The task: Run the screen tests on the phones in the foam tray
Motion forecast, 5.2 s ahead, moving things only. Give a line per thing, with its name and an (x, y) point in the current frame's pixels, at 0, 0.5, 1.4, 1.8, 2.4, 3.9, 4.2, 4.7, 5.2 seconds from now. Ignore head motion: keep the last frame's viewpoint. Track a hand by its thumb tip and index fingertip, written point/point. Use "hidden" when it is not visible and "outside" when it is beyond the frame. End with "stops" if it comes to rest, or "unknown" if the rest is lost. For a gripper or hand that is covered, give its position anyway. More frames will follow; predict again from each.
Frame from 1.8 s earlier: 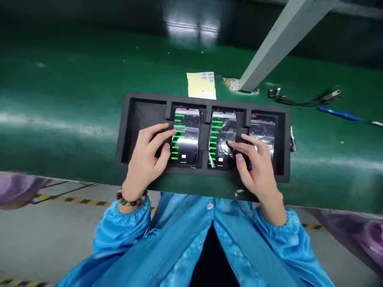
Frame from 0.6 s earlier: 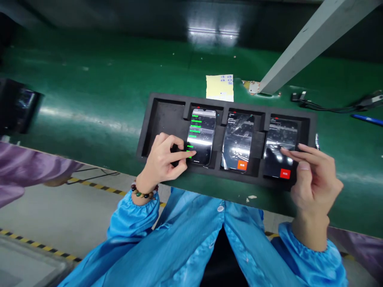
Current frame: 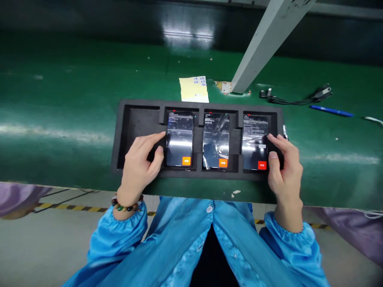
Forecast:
left hand: (161, 148)/(167, 134) (163, 147)/(170, 132) (163, 150)/(171, 140) (163, 149)/(171, 139) (162, 149)/(170, 141) (165, 166)/(178, 163) (163, 157)/(175, 149) (163, 150)/(170, 135) (165, 150)/(171, 134)
right hand: (272, 155)/(271, 137) (273, 152)/(270, 136) (269, 159)/(262, 152) (266, 157)/(258, 149) (265, 157)/(258, 149) (262, 156)/(252, 148) (274, 151)/(265, 141) (267, 152)/(264, 138) (267, 152)/(259, 144)

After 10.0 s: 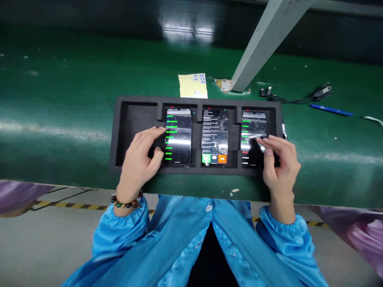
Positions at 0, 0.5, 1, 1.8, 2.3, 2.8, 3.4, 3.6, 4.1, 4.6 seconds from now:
left hand: (158, 147)/(168, 129) (156, 148)/(169, 129) (158, 148)/(168, 129) (163, 150)/(172, 140) (157, 157)/(171, 153) (157, 158)/(171, 152) (160, 156)/(174, 145) (158, 154)/(174, 142) (155, 150)/(167, 137) (162, 134)/(165, 120)
right hand: (267, 151)/(261, 140) (221, 169)/(208, 161) (264, 158)/(258, 149) (263, 156)/(255, 148) (233, 166)/(223, 158) (270, 152)/(273, 135) (264, 151)/(267, 135) (263, 151)/(267, 134) (265, 147)/(265, 135) (275, 142)/(279, 125)

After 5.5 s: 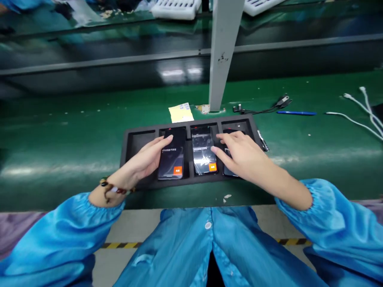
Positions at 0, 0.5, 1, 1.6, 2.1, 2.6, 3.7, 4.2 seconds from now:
black smartphone with wrinkled film: (203, 150) (198, 149) (200, 158) (204, 155) stops
short black USB adapter cable: (262, 110) (262, 110) (262, 110) (265, 106) (331, 72) (244, 186) (280, 188) (280, 185)
short black USB adapter cable: hidden hidden hidden hidden hidden hidden (234, 188) (229, 159)
short black USB adapter cable: hidden hidden hidden hidden hidden hidden (234, 188) (229, 159)
left hand: (176, 138)/(176, 137) (149, 152)/(152, 140) (137, 147)/(144, 137) (142, 134)/(149, 126) (201, 169)/(206, 162) (238, 179)/(259, 177) (232, 185)/(242, 169) (235, 159)/(237, 157)
right hand: (213, 149)/(217, 137) (194, 141)/(208, 129) (191, 145)/(198, 139) (242, 112)/(244, 112) (329, 73)/(320, 76) (255, 190)/(247, 186) (249, 191)/(243, 187) (249, 190)/(243, 186)

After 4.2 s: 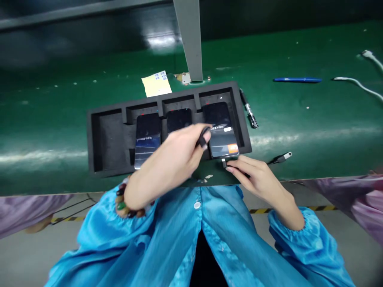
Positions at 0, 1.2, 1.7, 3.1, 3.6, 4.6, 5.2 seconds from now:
short black USB adapter cable: (203, 137) (221, 104) (214, 159) (178, 186) (197, 182) (188, 171) (188, 174)
short black USB adapter cable: (203, 137) (199, 165) (199, 171) (167, 191) (137, 179) (169, 177) (131, 198)
left hand: (209, 138)/(215, 135) (218, 109)/(217, 109) (223, 161)/(221, 178) (176, 194)/(176, 154) (142, 164)/(156, 152) (182, 115)/(185, 113) (151, 196)/(158, 165)
right hand: (230, 171)/(224, 167) (233, 165)/(227, 164) (219, 178)/(221, 170) (181, 192)/(180, 197) (190, 181)/(184, 174) (190, 175)/(185, 171) (147, 202)/(146, 202)

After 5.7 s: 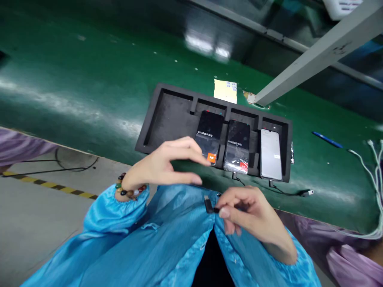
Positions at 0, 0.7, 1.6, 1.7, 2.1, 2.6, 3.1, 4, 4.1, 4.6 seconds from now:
short black USB adapter cable: (213, 209) (203, 169) (210, 175) stops
left hand: (204, 179)/(213, 167) (221, 112)/(221, 104) (221, 113)/(214, 115) (220, 112)/(213, 114) (218, 102)/(210, 106) (195, 141)/(200, 136) (190, 136)/(195, 133) (193, 130)/(194, 125) (193, 131)/(194, 125) (193, 131)/(193, 128)
right hand: (216, 212)/(212, 213) (204, 176)/(201, 172) (207, 177)/(210, 169) (221, 183)/(224, 174) (276, 190)/(278, 182) (275, 181)/(274, 174) (290, 176)/(288, 165) (294, 166)/(296, 151) (293, 166)/(295, 151) (287, 166)/(290, 151)

